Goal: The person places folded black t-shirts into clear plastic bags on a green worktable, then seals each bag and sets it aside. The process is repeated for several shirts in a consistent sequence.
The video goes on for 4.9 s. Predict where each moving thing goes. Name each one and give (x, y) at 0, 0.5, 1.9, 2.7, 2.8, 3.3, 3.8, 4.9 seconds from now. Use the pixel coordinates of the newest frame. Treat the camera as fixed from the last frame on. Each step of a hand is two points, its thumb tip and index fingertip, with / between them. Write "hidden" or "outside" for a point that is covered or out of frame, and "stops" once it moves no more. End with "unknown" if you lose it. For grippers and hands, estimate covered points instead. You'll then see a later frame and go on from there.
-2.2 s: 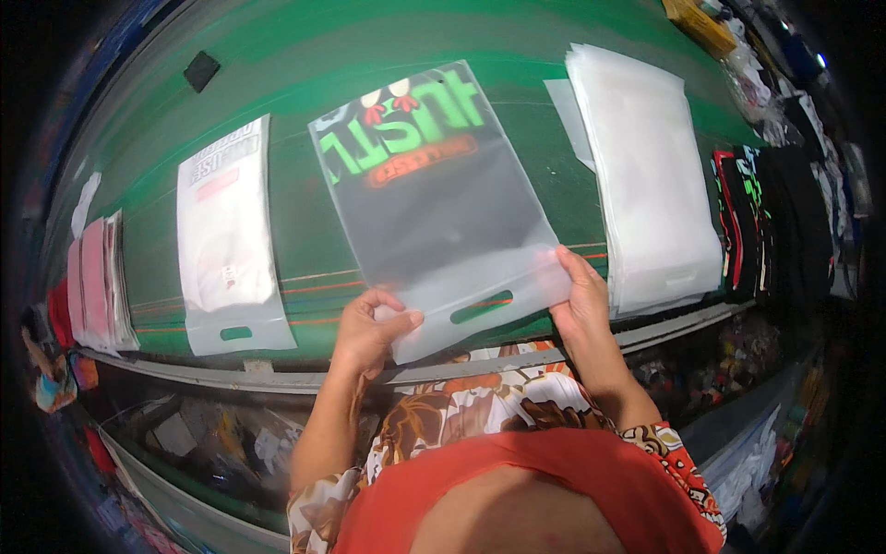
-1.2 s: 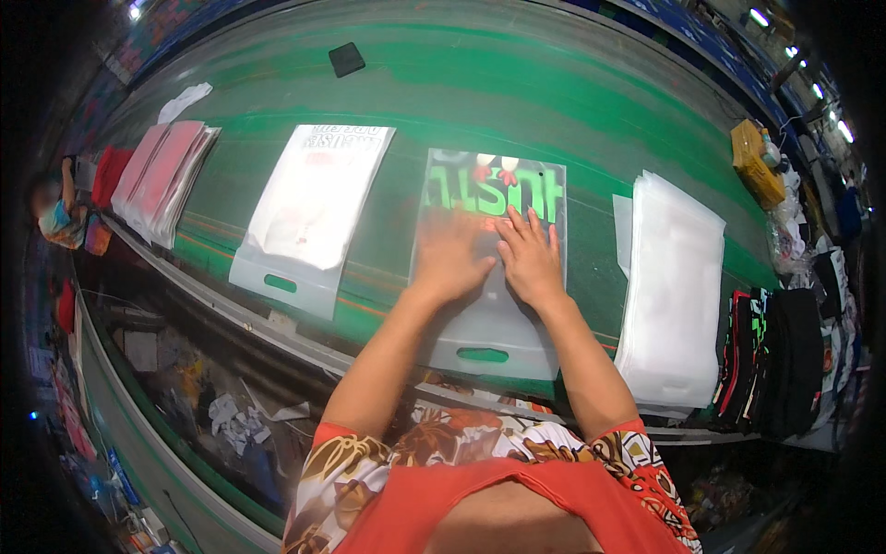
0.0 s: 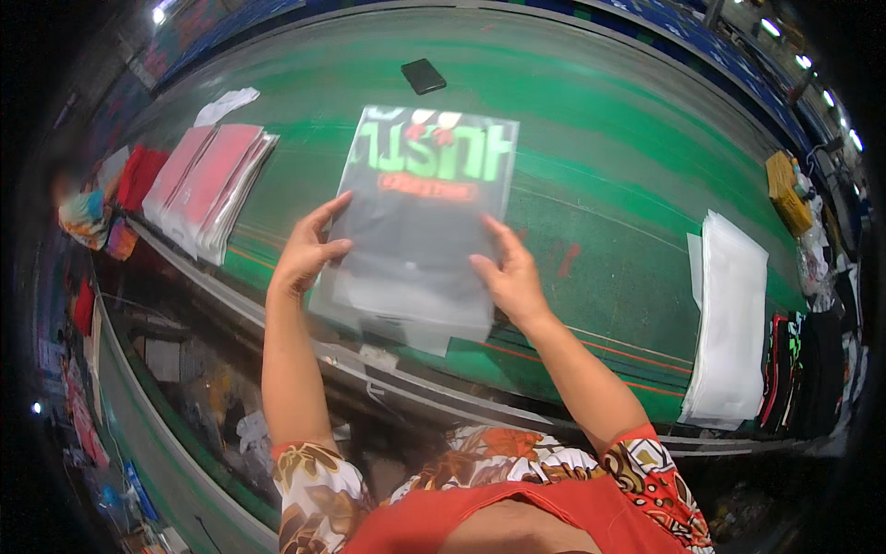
bagged black t-shirt with green lettering: (419, 224) (408, 244) (430, 240) stops
clear plastic bag with handle: (732, 319) (732, 319) (732, 319) (729, 329) (728, 332) (642, 317) (660, 319) (660, 319)
left hand: (354, 252)/(352, 201) (345, 250)/(330, 215) (658, 335)/(654, 330) (668, 319)/(660, 300) (665, 315)/(659, 297) (536, 296)/(524, 288) (520, 295)/(498, 278) (817, 298)/(800, 285)
right hand: (474, 262)/(483, 220) (445, 293)/(450, 264) (679, 369)/(699, 349) (719, 393)/(726, 384) (719, 394)/(726, 386) (670, 404)/(676, 397) (698, 414)/(705, 408) (818, 423)/(828, 406)

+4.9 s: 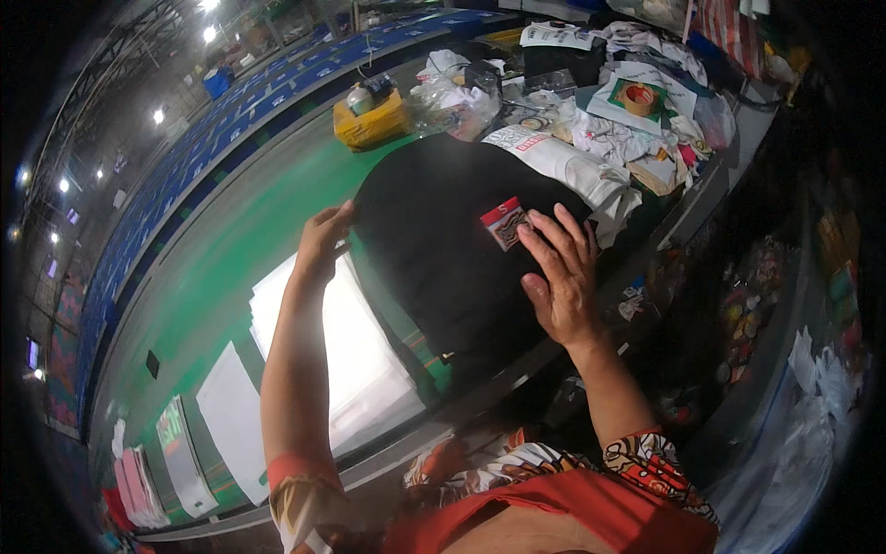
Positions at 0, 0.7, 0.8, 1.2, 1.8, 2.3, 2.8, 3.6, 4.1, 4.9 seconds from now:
folded black t-shirt with red tag: (468, 242) (446, 229) (446, 228) (449, 246) (239, 411) (219, 422) (234, 395) (238, 399) (238, 402) (244, 396)
left hand: (349, 201)/(353, 210) (328, 170)/(344, 181) (307, 176)/(339, 185) (417, 231)/(377, 191) (214, 345)/(218, 276) (245, 414)/(223, 371) (303, 402)/(298, 395) (284, 471)/(276, 455) (256, 427)/(242, 420) (260, 459)/(258, 458)
right hand: (523, 275)/(522, 228) (524, 280)/(523, 231) (527, 281)/(525, 232) (527, 272)/(529, 227) (472, 321)/(379, 339) (308, 378)/(303, 330) (313, 406)/(311, 375) (316, 397)/(313, 384) (316, 392)/(314, 379) (318, 390)/(317, 377)

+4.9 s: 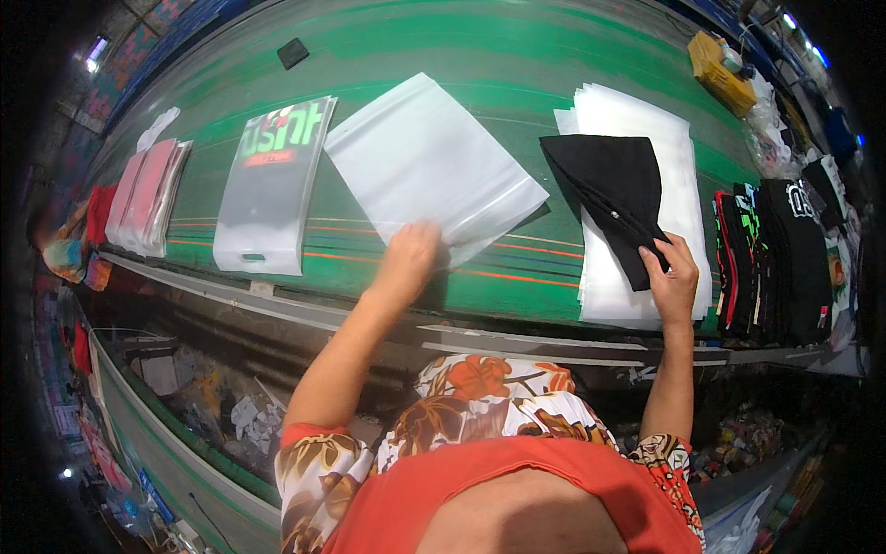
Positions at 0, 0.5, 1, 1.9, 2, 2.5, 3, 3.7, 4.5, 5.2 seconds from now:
clear plastic bag with handle: (433, 169) (429, 168) (417, 158) (464, 209) (480, 223) (460, 211) (448, 210) (467, 209) (479, 208) (459, 177)
folded black t-shirt with red tag: (615, 197) (628, 199) (496, 291) (487, 199) (495, 195) (478, 197) (475, 200) (475, 203) (474, 205) (459, 171)
left hand: (436, 251)/(435, 249) (419, 258)/(431, 245) (393, 237)/(407, 197) (512, 290)/(560, 227) (525, 319)/(579, 263) (496, 351)/(538, 305) (509, 363)/(538, 321) (468, 229)/(471, 196) (423, 251)/(407, 231) (413, 212)/(393, 203)
right hand: (646, 251)/(655, 239) (682, 257)/(688, 238) (639, 329)/(642, 301) (545, 260)/(551, 236) (530, 247)/(537, 222) (486, 265)/(479, 242) (466, 263)/(454, 241) (497, 275)/(491, 239) (560, 199)/(558, 167) (527, 175)/(529, 147)

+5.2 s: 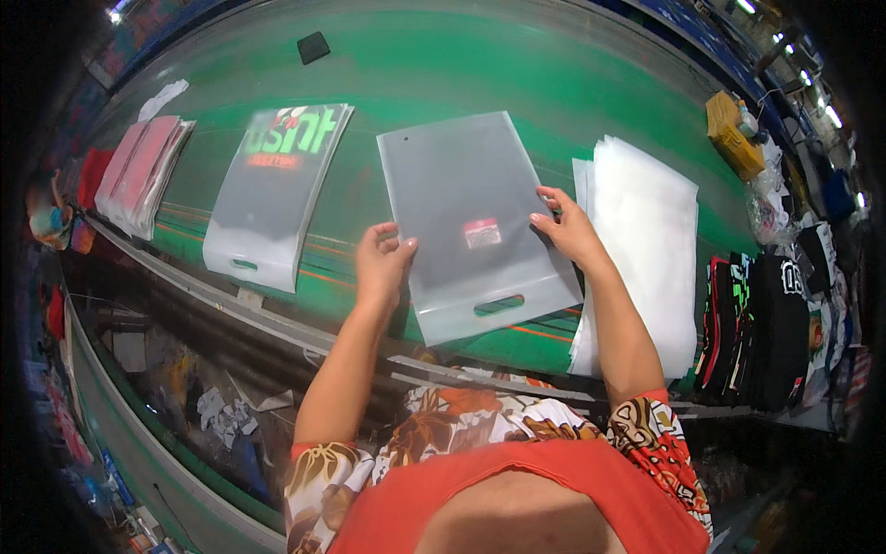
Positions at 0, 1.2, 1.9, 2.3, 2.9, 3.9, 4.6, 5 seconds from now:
clear plastic bag with handle: (473, 226) (464, 233) (463, 233) (462, 232) (459, 233) (461, 238) (468, 239) (468, 238)
folded black t-shirt with red tag: (467, 209) (458, 220) (459, 219) (458, 219) (456, 221) (457, 225) (466, 225) (465, 225)
left hand: (415, 246)/(395, 232) (420, 305)/(396, 301) (426, 307)/(399, 296) (427, 312)/(397, 299) (429, 309)/(400, 292) (436, 307)/(407, 287) (440, 307)/(411, 293) (442, 309)/(412, 294)
right hand: (534, 222)/(540, 192) (440, 313)/(433, 307) (439, 314)/(428, 310) (443, 311)/(431, 309) (452, 308)/(444, 304) (462, 309)/(463, 303) (457, 312)/(456, 307) (471, 310)/(469, 309)

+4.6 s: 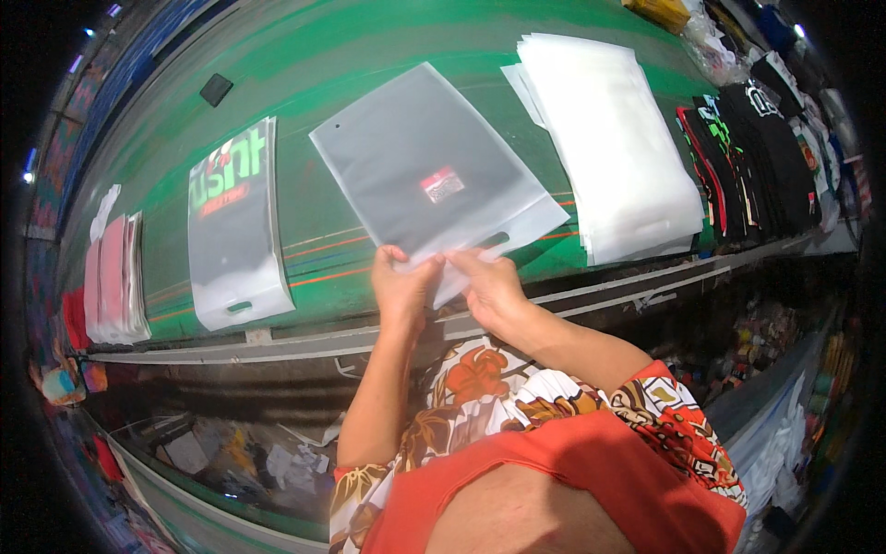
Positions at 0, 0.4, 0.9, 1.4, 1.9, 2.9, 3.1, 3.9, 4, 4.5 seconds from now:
right hand: (455, 253)/(452, 249) (468, 245)/(465, 245) (479, 232)/(478, 236) (491, 233)/(493, 228) (496, 229)/(495, 228) (512, 219)/(512, 213) (519, 215)/(518, 208) (534, 203)/(533, 198) (538, 200)/(535, 195) (545, 189)/(544, 189)

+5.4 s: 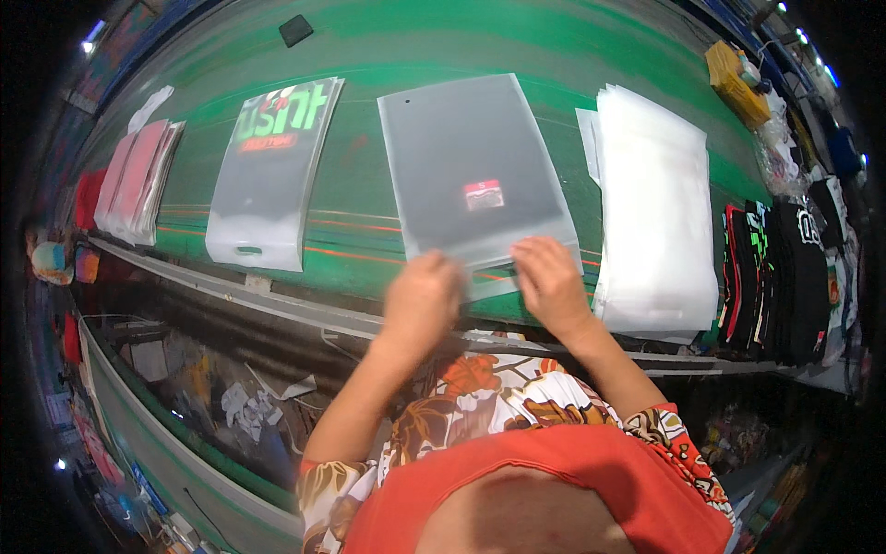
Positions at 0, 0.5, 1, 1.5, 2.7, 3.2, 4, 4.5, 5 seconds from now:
clear plastic bag with handle: (476, 183) (474, 182) (472, 185) (444, 202) (274, 178) (287, 172) (273, 173) stops
folded black t-shirt with red tag: (471, 165) (470, 165) (466, 165) (441, 181) (271, 158) (282, 156) (275, 157) stops
clear plastic bag with handle: (658, 208) (658, 208) (658, 208) (658, 208) (658, 208) (658, 208) (658, 208) (654, 228) (492, 185)
left hand: (457, 285)/(454, 264) (475, 286)/(463, 250) (408, 211)/(395, 211) (387, 200)/(375, 157) (239, 181)/(235, 179) (243, 171)/(227, 161) (577, 207)/(558, 190) (602, 194)/(597, 179) (413, 195)/(401, 158)
right hand: (527, 270)/(522, 250) (517, 276)/(507, 251) (538, 182)/(547, 153) (504, 201)/(502, 151) (323, 189)/(341, 168) (363, 246)/(375, 224) (627, 302)/(640, 284) (639, 331)/(648, 325) (626, 306)/(638, 284)

